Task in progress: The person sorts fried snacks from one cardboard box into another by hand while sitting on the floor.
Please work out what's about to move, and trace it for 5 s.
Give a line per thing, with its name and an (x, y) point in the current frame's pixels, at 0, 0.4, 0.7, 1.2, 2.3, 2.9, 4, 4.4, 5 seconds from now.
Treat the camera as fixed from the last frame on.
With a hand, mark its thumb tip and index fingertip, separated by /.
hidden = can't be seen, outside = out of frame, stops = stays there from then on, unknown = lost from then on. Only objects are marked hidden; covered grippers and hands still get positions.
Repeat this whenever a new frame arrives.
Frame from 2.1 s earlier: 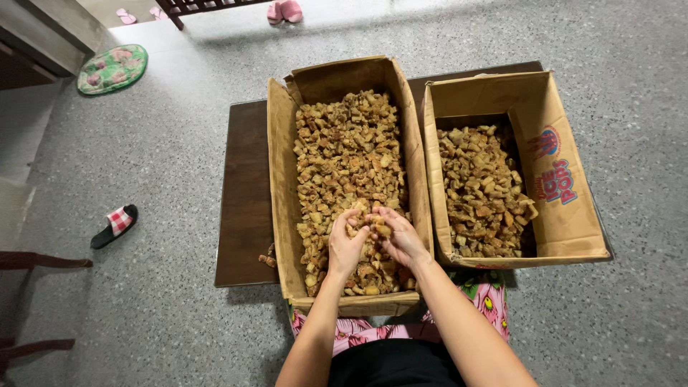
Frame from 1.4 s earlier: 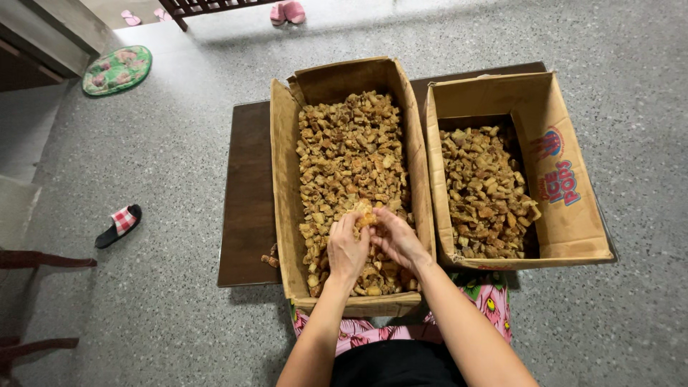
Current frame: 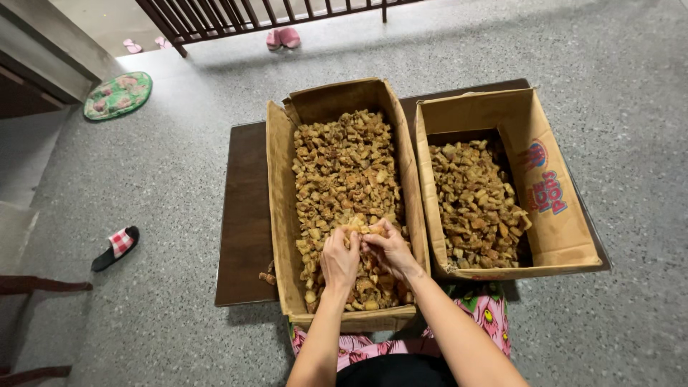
handful of fried snacks: (365, 230) (374, 242) (377, 247) (368, 241) (384, 242) (365, 247) (369, 241) (359, 240) (355, 249)
left hand: (352, 234)/(348, 235) (324, 227)/(320, 228) (382, 257)/(372, 241) (356, 234)/(359, 231) (377, 254)/(381, 248) (360, 241)/(361, 237) (337, 224)/(349, 216) (349, 237)/(343, 222) (328, 234)/(341, 228)
right hand: (368, 235)/(373, 231) (372, 240)/(374, 233) (379, 226)/(369, 229) (373, 237)/(370, 237) (381, 225)/(379, 221) (367, 237)/(363, 239) (396, 217)/(374, 221) (367, 239)/(361, 235) (373, 240)/(365, 232)

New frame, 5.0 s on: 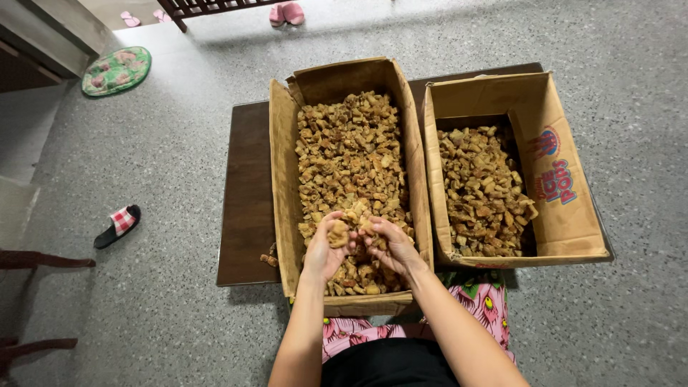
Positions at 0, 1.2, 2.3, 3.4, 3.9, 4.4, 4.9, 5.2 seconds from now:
handful of fried snacks: (357, 233) (366, 223) (355, 225) (358, 231) (375, 228) (367, 229) stops
left hand: (330, 218)/(343, 212) (348, 221)/(350, 216) (337, 219)/(335, 204) (321, 215)/(341, 225) (356, 208)/(378, 208) (341, 210)/(352, 218) (361, 218)/(349, 211) (340, 212)/(361, 220)
right hand: (375, 224)/(368, 216) (373, 223)/(365, 213) (371, 223)/(360, 226) (372, 223)/(365, 224) (384, 213)/(369, 215) (379, 216)/(365, 217) (368, 225)/(361, 223) (373, 221)/(364, 222)

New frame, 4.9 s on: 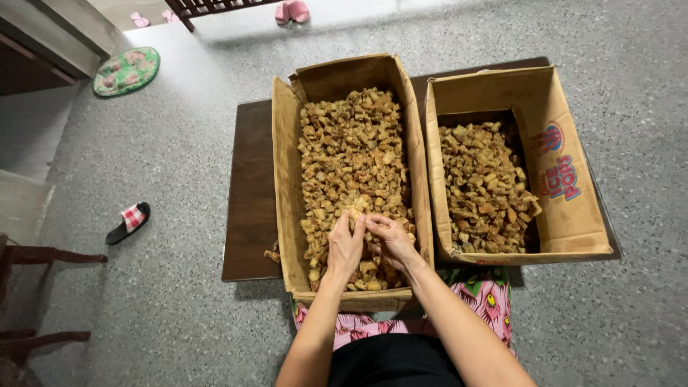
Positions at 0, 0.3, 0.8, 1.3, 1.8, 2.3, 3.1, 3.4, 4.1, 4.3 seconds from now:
handful of fried snacks: (360, 220) (363, 224) (383, 221) (474, 163) hidden hidden hidden hidden hidden hidden
clump of fried snacks: hidden hidden (347, 220) (354, 223) (355, 224) (359, 225) (362, 222) stops
left hand: (362, 214)/(350, 206) (341, 208)/(362, 216) (335, 210)/(350, 211) (342, 221)/(349, 213) (340, 216)/(350, 215) (355, 222)/(353, 216) (350, 222)/(358, 213) (355, 222)/(358, 218) (364, 231)/(355, 212) (361, 228)/(356, 211)
right hand: (369, 221)/(362, 219) (374, 217)/(366, 218) (397, 202)/(390, 208) (499, 138)/(489, 143) (361, 230)/(358, 218) (370, 224)/(360, 222) (366, 225)/(362, 218) (369, 225)/(363, 219) (372, 219)/(365, 219) (374, 219)/(366, 217)

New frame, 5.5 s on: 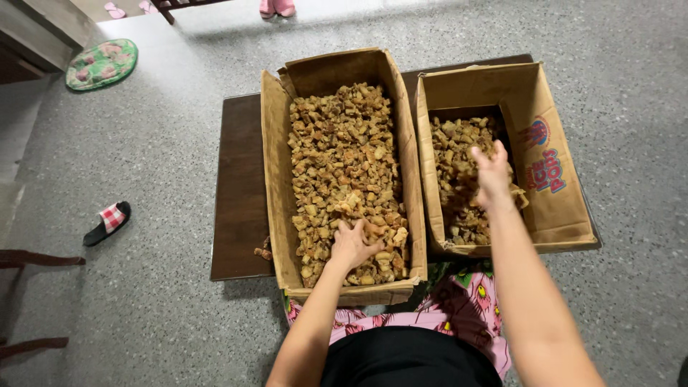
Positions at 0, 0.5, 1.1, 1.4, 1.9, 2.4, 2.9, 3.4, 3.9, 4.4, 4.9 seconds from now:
handful of fried snacks: hidden (357, 222) (372, 218) (368, 221) (370, 218) (369, 217) (375, 224) (371, 223) (373, 220) (489, 169) hidden
left hand: (382, 248)/(365, 225) (355, 232)/(357, 215) (345, 202)/(346, 187) (365, 201)/(369, 177) (361, 216)/(359, 206) (351, 214)/(357, 207) (373, 239)/(368, 219) (340, 215)/(347, 212) (326, 213)/(325, 211) (388, 245)/(387, 218) (374, 241)/(382, 215)
right hand: (473, 148)/(496, 138) (378, 200)/(377, 194) (388, 191)/(358, 194) (388, 193)/(358, 195) (394, 192)/(359, 197) (395, 193)/(363, 195) (399, 192)/(361, 195) (393, 193)/(356, 198) (387, 195)/(362, 198) (492, 149)/(498, 143) (413, 171)/(416, 161)

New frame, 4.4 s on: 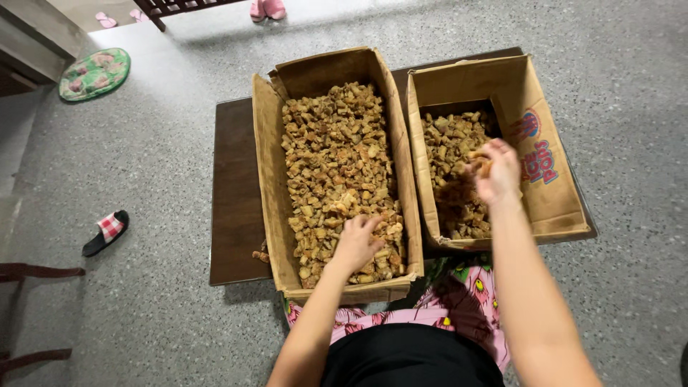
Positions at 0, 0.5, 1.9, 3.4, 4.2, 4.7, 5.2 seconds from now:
handful of fried snacks: hidden (369, 218) (344, 219) stops
left hand: (384, 244)/(382, 217) (370, 240)/(378, 214) (338, 212)/(340, 204) (344, 215)/(349, 216) (342, 215)/(346, 213) (335, 216)/(345, 213) (346, 224)/(342, 217)
right hand: (485, 145)/(491, 138) (406, 169)/(409, 159) (357, 217)/(353, 210) (352, 218)/(348, 216) (355, 218)/(350, 210) (362, 215)/(356, 211) (354, 217)/(347, 210)

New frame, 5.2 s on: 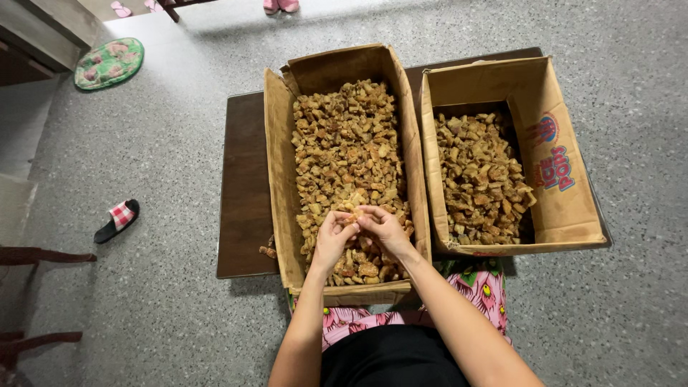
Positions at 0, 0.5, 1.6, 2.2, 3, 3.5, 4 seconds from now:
handful of fried snacks: (358, 216) (359, 219) (362, 221) (386, 223) hidden hidden hidden
pale clump of fried snacks: (353, 200) (353, 200) (353, 200) (350, 199) (350, 216) stops
left hand: (355, 224)/(351, 217) (349, 223)/(346, 208) (357, 224)/(356, 211) (344, 206)/(341, 185) (333, 212)/(350, 204) (349, 216)/(358, 209) (346, 211)/(356, 208)
right hand: (363, 217)/(357, 210) (365, 214)/(361, 215) (365, 216)/(358, 220) (390, 200)/(380, 204) (442, 176)/(438, 174) (367, 211)/(367, 201) (367, 212)/(359, 209)

